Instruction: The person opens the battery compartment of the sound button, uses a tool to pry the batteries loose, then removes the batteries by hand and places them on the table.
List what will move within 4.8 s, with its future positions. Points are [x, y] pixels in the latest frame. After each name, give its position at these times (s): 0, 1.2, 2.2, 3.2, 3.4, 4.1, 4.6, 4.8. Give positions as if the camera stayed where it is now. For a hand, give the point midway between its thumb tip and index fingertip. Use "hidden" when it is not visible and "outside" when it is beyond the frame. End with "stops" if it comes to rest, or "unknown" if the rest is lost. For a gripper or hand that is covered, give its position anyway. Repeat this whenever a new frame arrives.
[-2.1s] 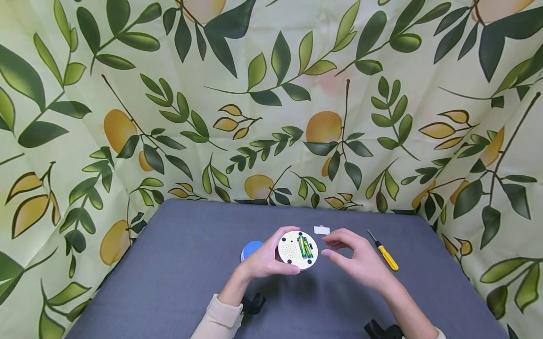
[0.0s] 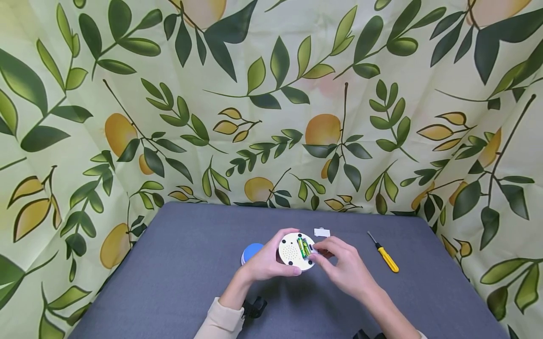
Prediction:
green battery: [306, 248] [305, 244] [306, 243] [317, 239] [322, 238] [325, 234] [325, 238] [325, 239]
right hand: [313, 259] [311, 259] [316, 255] [329, 242] [333, 240] [336, 235] [334, 238] [334, 240]

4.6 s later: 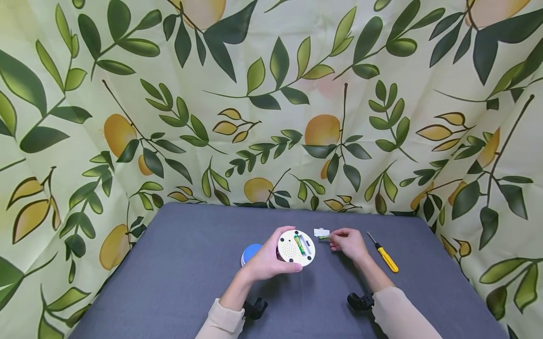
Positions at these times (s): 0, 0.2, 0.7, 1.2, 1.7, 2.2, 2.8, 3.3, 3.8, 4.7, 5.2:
green battery: [300, 246] [300, 246] [300, 246] [299, 245] [300, 245] [301, 247] [302, 248] [305, 248] [308, 245] [327, 241] [326, 244]
right hand: [334, 238] [334, 240] [335, 242] [334, 237] [324, 234] [311, 236] [302, 244] [310, 242] [318, 244] [337, 242] [337, 244]

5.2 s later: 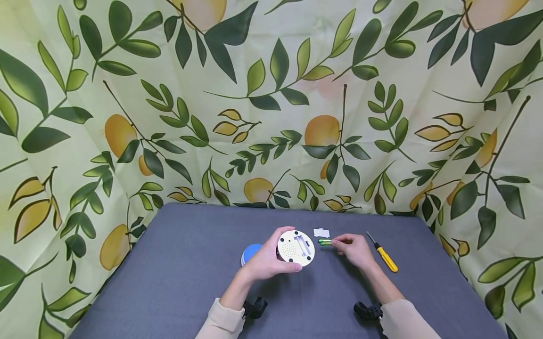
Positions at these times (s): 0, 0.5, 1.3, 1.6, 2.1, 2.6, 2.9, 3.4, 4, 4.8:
white round sound button: [296, 249] [297, 249] [297, 248] [296, 245] [296, 244] [305, 247] [314, 250] [330, 253] [344, 252] [354, 253]
left hand: [301, 250] [302, 250] [302, 249] [301, 245] [299, 241] [298, 246] [308, 251] [326, 255] [343, 257] [354, 261]
right hand: [336, 244] [336, 247] [336, 245] [334, 244] [315, 251] [315, 252] [325, 254] [340, 256] [355, 255] [368, 259]

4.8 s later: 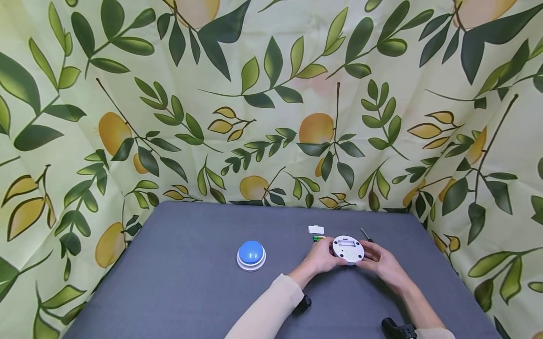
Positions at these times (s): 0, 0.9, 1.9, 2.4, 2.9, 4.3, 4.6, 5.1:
blue-topped sound button: [251, 255] [251, 255] [251, 255] [251, 255] [253, 254] [259, 249] [265, 246] [272, 242]
left hand: [347, 257] [320, 243] [270, 237] [249, 243] [247, 251] [256, 249] [261, 246] [268, 239]
right hand: [362, 255] [356, 238] [305, 238] [283, 243] [266, 248] [266, 249] [273, 246] [278, 248]

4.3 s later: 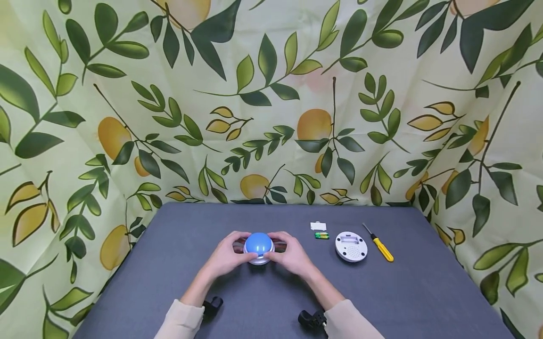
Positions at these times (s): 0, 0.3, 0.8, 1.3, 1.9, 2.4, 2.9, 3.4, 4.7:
blue-topped sound button: [259, 248] [264, 245] [271, 241] [275, 232] [277, 231] [276, 233] [275, 240] [281, 236] [280, 237]
left hand: [256, 247] [261, 244] [267, 237] [269, 228] [271, 229] [271, 229] [274, 231] [278, 231] [285, 240]
right hand: [267, 247] [273, 244] [277, 246] [282, 236] [289, 232] [287, 236] [287, 235] [293, 232] [290, 236]

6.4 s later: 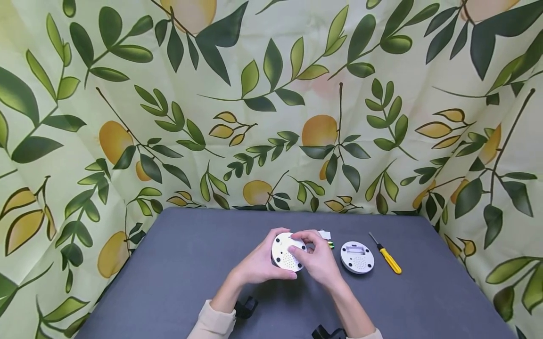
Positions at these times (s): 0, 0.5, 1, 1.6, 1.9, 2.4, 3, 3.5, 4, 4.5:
blue-topped sound button: [288, 252] [287, 255] [288, 256] [290, 257] [289, 256] [285, 252] [278, 249] [273, 247] [271, 245] [269, 245]
white battery cover: [294, 243] [293, 246] [294, 246] [295, 247] [293, 245] [286, 243] [289, 223] [287, 216] [282, 224] [287, 231]
left hand: [295, 254] [294, 258] [295, 259] [296, 261] [295, 258] [290, 254] [284, 251] [280, 249] [277, 247] [275, 246]
right hand: [293, 245] [292, 249] [293, 249] [295, 249] [294, 249] [294, 246] [298, 224] [294, 216] [288, 224] [289, 231]

